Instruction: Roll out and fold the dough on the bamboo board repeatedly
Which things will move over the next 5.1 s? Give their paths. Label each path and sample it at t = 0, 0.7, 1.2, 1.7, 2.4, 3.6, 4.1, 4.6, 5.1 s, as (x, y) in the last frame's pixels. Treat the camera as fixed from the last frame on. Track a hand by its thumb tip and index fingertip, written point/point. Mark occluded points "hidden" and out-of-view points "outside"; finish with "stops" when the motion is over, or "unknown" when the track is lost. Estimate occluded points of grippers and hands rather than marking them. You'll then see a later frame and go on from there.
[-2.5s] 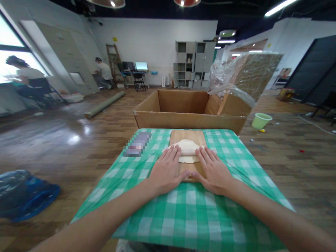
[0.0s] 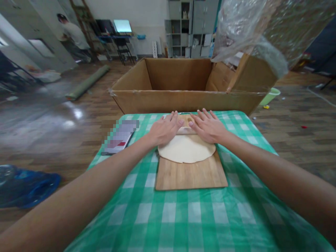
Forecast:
wooden rolling pin: (186, 131) (185, 125) (186, 138) (186, 143) (187, 154) (184, 140) (189, 148) (193, 165) (193, 179)
left hand: (181, 123)/(179, 115) (181, 118)/(181, 114) (182, 138)/(179, 126) (185, 159)/(177, 133) (176, 157)/(176, 151) (180, 125)/(180, 120) (180, 145)/(180, 131) (184, 180)/(182, 154) (185, 214)/(185, 177)
right hand: (190, 125)/(192, 116) (188, 117)/(189, 110) (192, 136)/(193, 125) (190, 157)/(196, 132) (198, 178)/(196, 153) (183, 125)/(187, 119) (183, 148)/(190, 130) (184, 186)/(192, 152) (186, 223)/(196, 170)

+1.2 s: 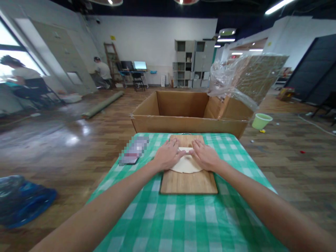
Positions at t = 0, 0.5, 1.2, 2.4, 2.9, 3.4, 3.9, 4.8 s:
wooden rolling pin: (186, 153) (186, 156) (186, 163) (185, 155) (188, 161) (191, 173) (190, 182) (190, 161)
left hand: (183, 152)/(181, 143) (185, 169)/(179, 148) (178, 166)/(178, 162) (182, 143)/(182, 138) (182, 158)/(182, 147) (183, 186)/(183, 164) (183, 212)/(184, 181) (187, 155)/(182, 143)
right hand: (190, 151)/(192, 143) (189, 167)/(193, 148) (194, 181)/(193, 164) (184, 142)/(188, 138) (183, 159)/(190, 147) (183, 187)/(191, 163) (183, 217)/(193, 176) (198, 157)/(195, 148)

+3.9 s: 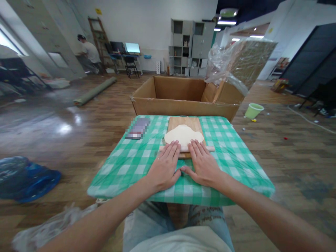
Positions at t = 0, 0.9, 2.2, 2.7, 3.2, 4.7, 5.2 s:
wooden rolling pin: (187, 149) (187, 137) (185, 130) (182, 134) (215, 114) (185, 133) (185, 127)
flat sheet of dough: (184, 137) (184, 137) (184, 137) (184, 137) (185, 135) (186, 145) (186, 145)
left hand: (181, 170)/(182, 148) (185, 132)/(180, 123) unknown
right hand: (182, 171)/(189, 145) (194, 133)/(192, 127) (190, 124)/(189, 120) (197, 135)/(196, 133) (214, 124)/(216, 126) (189, 134)/(193, 133) (188, 122)/(189, 122)

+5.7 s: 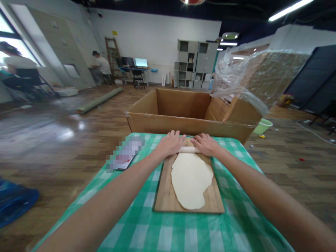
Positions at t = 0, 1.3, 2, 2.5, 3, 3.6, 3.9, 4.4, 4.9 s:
wooden rolling pin: (188, 150) (184, 147) (187, 151) (191, 158) (191, 146) (191, 153) (188, 158) (187, 144) (187, 141)
left hand: (184, 140)/(182, 138) (180, 138)/(181, 136) (183, 146)/(181, 144) (185, 154)/(182, 144) (192, 138)/(187, 130) (187, 150)/(185, 147) (189, 171)/(181, 154) (186, 139)/(180, 132) (184, 134)/(185, 131)

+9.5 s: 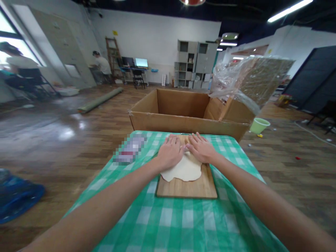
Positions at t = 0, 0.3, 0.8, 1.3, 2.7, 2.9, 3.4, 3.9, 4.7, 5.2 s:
wooden rolling pin: (186, 148) (187, 154) (187, 149) (184, 145) (185, 148) (184, 147) (183, 144) (182, 148) (202, 145) (211, 174)
left hand: (184, 148)/(181, 141) (187, 160)/(182, 148) (185, 143)/(180, 136) (183, 135)/(177, 129) (184, 144)/(178, 139) (184, 142)/(180, 136) (181, 137)/(178, 132) (164, 143)/(162, 145) (165, 153)/(163, 154) (179, 138)/(180, 140)
right hand: (187, 146)/(189, 138) (192, 162)/(192, 147) (189, 147)/(189, 140) (186, 139)/(186, 135) (188, 142)/(186, 140) (186, 140)/(184, 138) (184, 136)/(185, 133) (191, 150)/(190, 146) (200, 154)/(206, 154) (207, 179)/(213, 186)

